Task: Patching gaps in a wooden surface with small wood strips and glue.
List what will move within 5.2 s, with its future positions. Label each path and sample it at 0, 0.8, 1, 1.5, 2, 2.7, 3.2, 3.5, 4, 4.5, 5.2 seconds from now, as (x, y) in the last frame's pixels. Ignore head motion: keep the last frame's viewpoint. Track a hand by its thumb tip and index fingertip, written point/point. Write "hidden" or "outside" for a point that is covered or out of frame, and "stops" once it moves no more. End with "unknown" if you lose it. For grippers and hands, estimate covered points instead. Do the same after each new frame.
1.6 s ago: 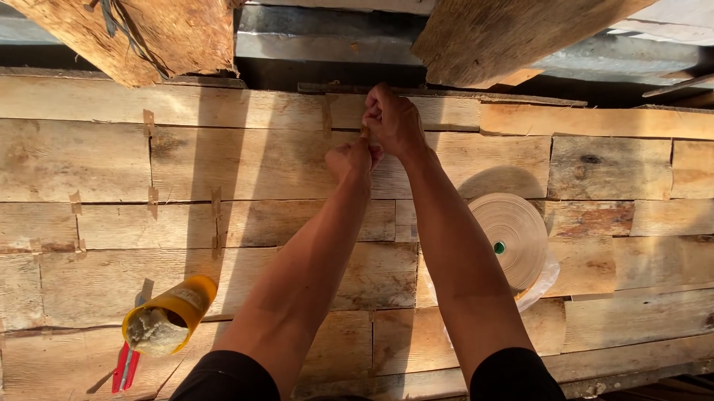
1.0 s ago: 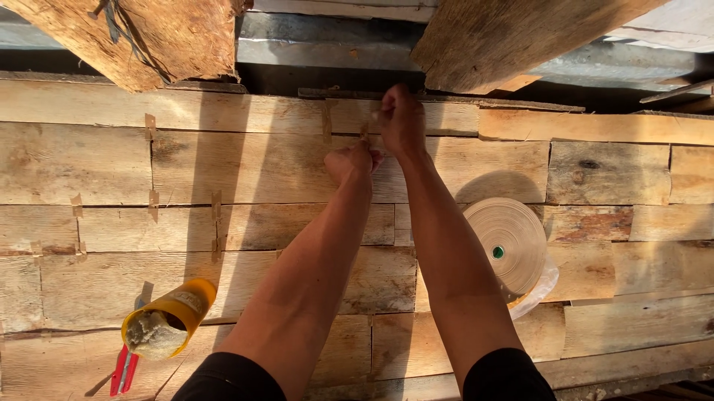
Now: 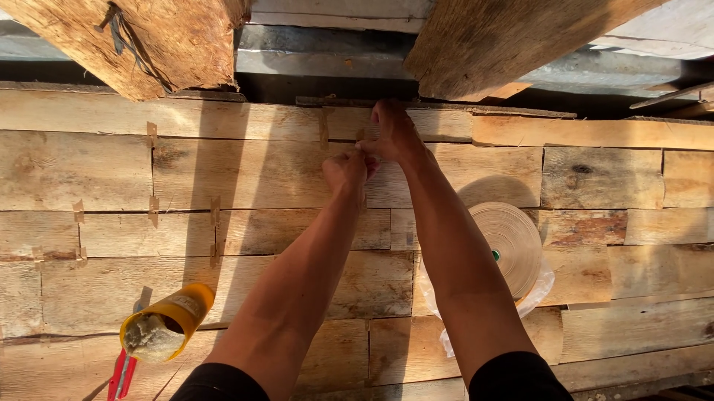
small strip of brown paper tape: hidden hidden (338, 256) (342, 285) (359, 306) (384, 337) (411, 295) (407, 230) (397, 224) stops
left hand: (362, 146)/(368, 159) (356, 193)/(362, 200) (340, 257)/(347, 261) (342, 286)/(346, 284) (360, 308)/(363, 308) (378, 323)/(382, 326) (374, 304)/(373, 290) (399, 299)/(390, 264) (400, 283)/(397, 247) (402, 272)/(398, 233) (405, 276)/(393, 232)
right hand: (358, 150)/(377, 121) (364, 140)/(379, 119) (374, 98)/(369, 112) (381, 97)/(367, 112) (364, 303)/(362, 281) (388, 331)/(399, 324) (411, 288)/(420, 277) (411, 230)/(411, 215) (401, 214)/(399, 199) (400, 213)/(399, 197) (415, 219)/(401, 198)

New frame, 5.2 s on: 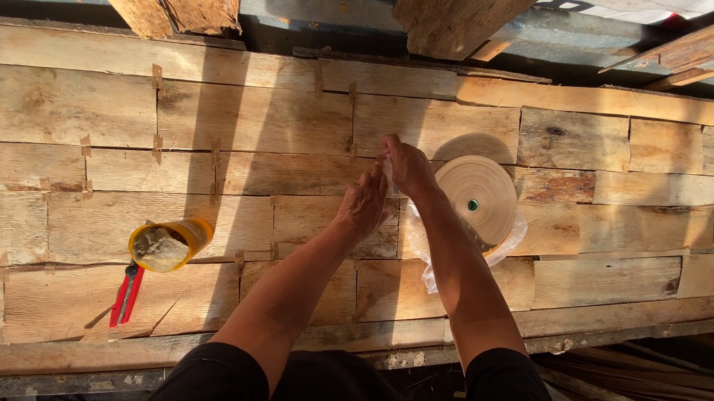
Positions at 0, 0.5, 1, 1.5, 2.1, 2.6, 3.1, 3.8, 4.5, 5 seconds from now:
red utility knife: (128, 290) (128, 290) (128, 290) (128, 290) (128, 290) (128, 290) (128, 290) (128, 290) (122, 262) (193, 350)
left hand: (389, 214)/(379, 173) (391, 215)/(377, 172) (386, 223)/(374, 180) (341, 210)/(314, 173) (338, 211)/(313, 174) (339, 209)/(314, 173) (339, 212)/(314, 176) (333, 269)/(313, 228) (127, 282)/(89, 273) (179, 376)/(137, 346)
right hand: (399, 160)/(386, 140) (390, 155)/(393, 133) (381, 137)/(397, 133) (387, 118)/(376, 116) (418, 102)/(390, 107) (373, 90)/(350, 103) (423, 107)/(396, 112) (360, 313)/(363, 302) (268, 340)/(269, 322) (178, 363)/(174, 340)

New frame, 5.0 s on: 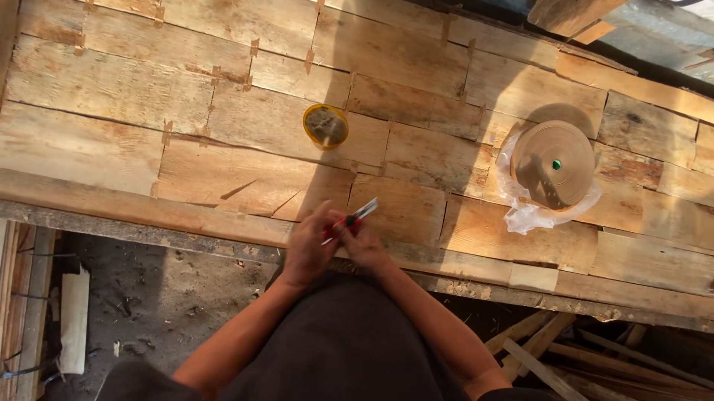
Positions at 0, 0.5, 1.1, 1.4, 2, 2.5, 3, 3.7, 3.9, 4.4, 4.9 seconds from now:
red utility knife: (351, 219) (406, 189) (416, 156) (416, 154) (413, 154) (419, 148) (426, 144) (414, 147) (421, 145) (417, 143) (413, 152)
left hand: (343, 233)/(326, 197) (373, 217)/(365, 184) (363, 221)/(364, 178) stops
right hand: (334, 229)/(326, 216) (393, 191)/(390, 193) (399, 162)/(404, 163) (400, 159)/(407, 162) (400, 162)/(406, 165) (404, 155)/(407, 158) (413, 145)/(415, 146) (405, 148)/(409, 150) (408, 144)/(410, 147) (405, 146)/(408, 148) (401, 158)/(406, 159)

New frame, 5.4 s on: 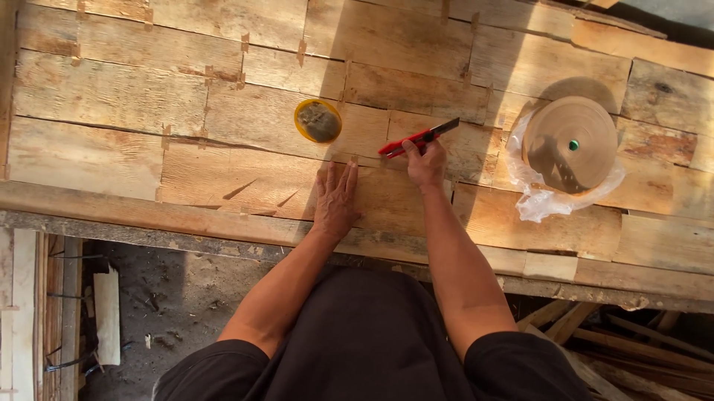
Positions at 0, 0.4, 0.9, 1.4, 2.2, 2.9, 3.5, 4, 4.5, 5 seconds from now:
red utility knife: (418, 138) (391, 136) (393, 141) (394, 139) (389, 144) (390, 136) (387, 145) (386, 143) (380, 154) (473, 160)
left hand: (365, 216)/(354, 165) (369, 215)/(342, 161) (371, 216)/(344, 162) (371, 216)/(345, 160) (372, 215)/(346, 160) (373, 217)/(346, 162) (372, 216)/(347, 162) (372, 216)/(346, 162) (372, 220)/(348, 163) (386, 220)/(375, 174)
right hand: (400, 144)/(405, 144) (373, 141)/(378, 142) (379, 144)/(386, 146) (377, 148)/(383, 150) (375, 155)/(381, 155) (378, 141)/(385, 143) (378, 147)/(383, 150) (372, 156)/(381, 156) (372, 158)/(377, 158) (463, 161)/(466, 163)

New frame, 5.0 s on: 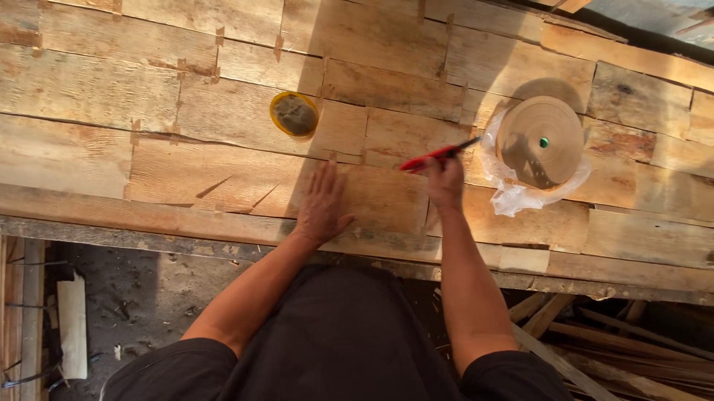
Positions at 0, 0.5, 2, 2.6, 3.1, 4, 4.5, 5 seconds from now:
red utility knife: (440, 155) (461, 151) (459, 145) (473, 147) (460, 153) stops
left hand: (355, 216)/(343, 169) (409, 230)/(428, 203) stops
right hand: (429, 156)/(433, 158) (447, 155)/(451, 157) (446, 147)/(450, 148) (456, 149)/(458, 150) (446, 158)/(450, 157) stops

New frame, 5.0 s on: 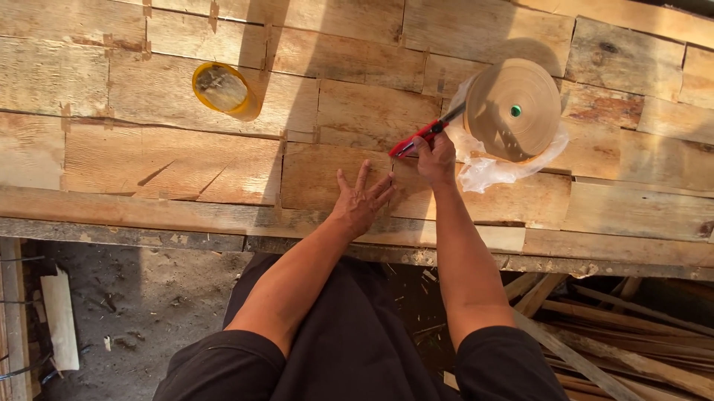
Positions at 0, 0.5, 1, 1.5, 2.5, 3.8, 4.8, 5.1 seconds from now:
red utility knife: (427, 131) (435, 166) (424, 190) (432, 189) (453, 64) (446, 50) outside outside
left hand: (371, 211)/(397, 185) (369, 219)/(380, 177) (364, 222)/(376, 183) (369, 225)/(377, 184) (372, 150)/(351, 102) (372, 145)/(352, 99) stops
right hand: (414, 137)/(420, 138) (424, 171)/(426, 171) (414, 199)/(423, 199) (419, 202)/(421, 202) (444, 64)/(447, 69) (443, 53)/(446, 52) outside outside

